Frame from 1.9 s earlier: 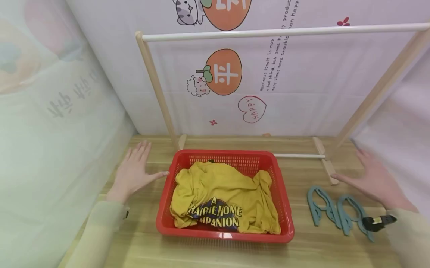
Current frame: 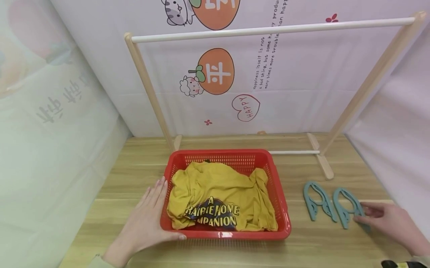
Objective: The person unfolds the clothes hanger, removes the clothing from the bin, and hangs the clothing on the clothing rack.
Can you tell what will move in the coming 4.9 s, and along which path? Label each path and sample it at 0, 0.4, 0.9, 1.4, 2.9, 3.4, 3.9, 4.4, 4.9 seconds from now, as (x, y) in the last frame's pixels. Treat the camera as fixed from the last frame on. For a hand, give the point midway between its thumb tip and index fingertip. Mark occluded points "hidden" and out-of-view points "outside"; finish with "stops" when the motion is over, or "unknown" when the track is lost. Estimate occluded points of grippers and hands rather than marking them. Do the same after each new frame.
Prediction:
teal folding clothes hanger: (348, 204) (347, 202) (345, 201) (343, 193) (298, 156) (281, 153) (261, 155) (249, 159) (242, 161)
right hand: (362, 211) (361, 210) (359, 207) (357, 198) (311, 159) (294, 155) (275, 156) (263, 159) (257, 160)

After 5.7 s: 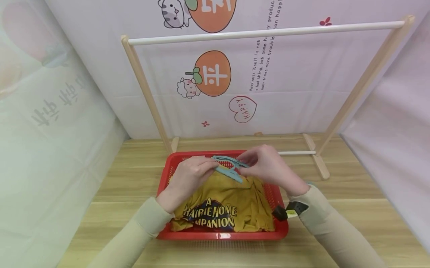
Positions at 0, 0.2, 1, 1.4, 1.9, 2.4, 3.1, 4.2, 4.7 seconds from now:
teal folding clothes hanger: (229, 165) (228, 164) (224, 162) (220, 162) (216, 160) (216, 156) (212, 146) stops
left hand: (222, 168) (221, 167) (215, 167) (212, 163) (206, 159) (204, 159) (199, 154) stops
right hand: (242, 167) (241, 165) (242, 159) (248, 154) (257, 149) (260, 146) (255, 150) (242, 156) (242, 156)

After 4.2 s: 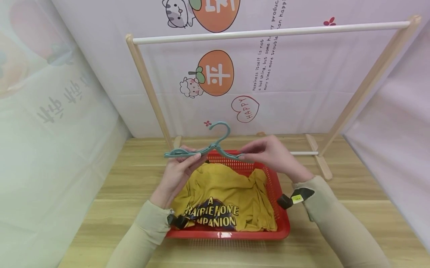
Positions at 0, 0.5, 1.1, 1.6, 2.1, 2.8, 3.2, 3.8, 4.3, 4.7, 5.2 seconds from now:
teal folding clothes hanger: (214, 146) (215, 146) (214, 144) (211, 142) (208, 139) (211, 141) (205, 136) stops
left hand: (202, 154) (203, 153) (202, 152) (199, 150) (197, 148) (198, 149) (195, 146) stops
right hand: (244, 156) (244, 156) (255, 147) (265, 146) (268, 147) (274, 145) (277, 146) (278, 147) (275, 147) (262, 146) (256, 149)

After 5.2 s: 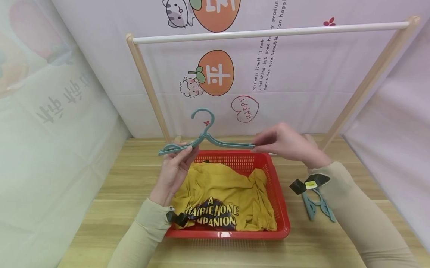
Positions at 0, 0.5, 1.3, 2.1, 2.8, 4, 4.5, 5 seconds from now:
teal folding clothes hanger: (204, 135) (211, 132) (213, 138) (218, 136) (225, 130) (235, 119) (238, 116) (244, 119)
left hand: (195, 145) (189, 145) (191, 149) (186, 141) (174, 139) (178, 139) (181, 138) (186, 140)
right hand: (256, 149) (262, 148) (267, 151) (271, 151) (278, 146) (286, 140) (288, 139) (281, 136)

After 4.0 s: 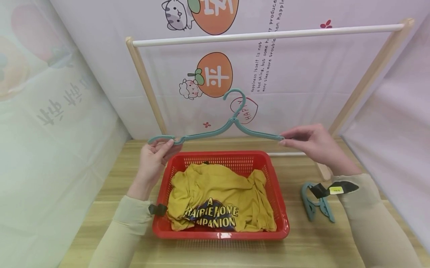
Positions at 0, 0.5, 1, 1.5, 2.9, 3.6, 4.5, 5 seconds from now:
teal folding clothes hanger: (234, 120) (237, 117) (243, 120) (253, 123) (269, 127) (266, 129) (267, 130) (269, 130)
left hand: (178, 140) (181, 140) (185, 141) (192, 146) (197, 156) (199, 166) (202, 165) (191, 169)
right hand: (285, 140) (287, 140) (280, 137) (261, 125) (273, 128) stops

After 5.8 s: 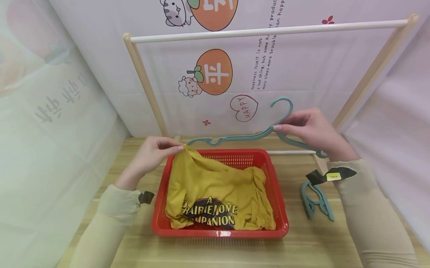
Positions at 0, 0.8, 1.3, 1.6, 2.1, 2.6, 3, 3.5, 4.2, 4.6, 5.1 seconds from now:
teal folding clothes hanger: (274, 127) (290, 117) (283, 123) (280, 123) (282, 125) (282, 126) (279, 123) (284, 120) (267, 121) (263, 119) (257, 120)
yellow printed T-shirt: (218, 193) (213, 188) (214, 188) (214, 188) (214, 187) (213, 186) (213, 184) (213, 185) (214, 182) (213, 180) (215, 176)
left hand: (187, 148) (178, 129) (185, 133) (188, 133) (188, 129) (185, 126) (192, 127) (191, 127) (204, 121) (217, 121) (234, 122)
right hand: (280, 128) (296, 117) (291, 123) (288, 124) (290, 126) (290, 127) (287, 123) (291, 119) (275, 120) (271, 118) (264, 119)

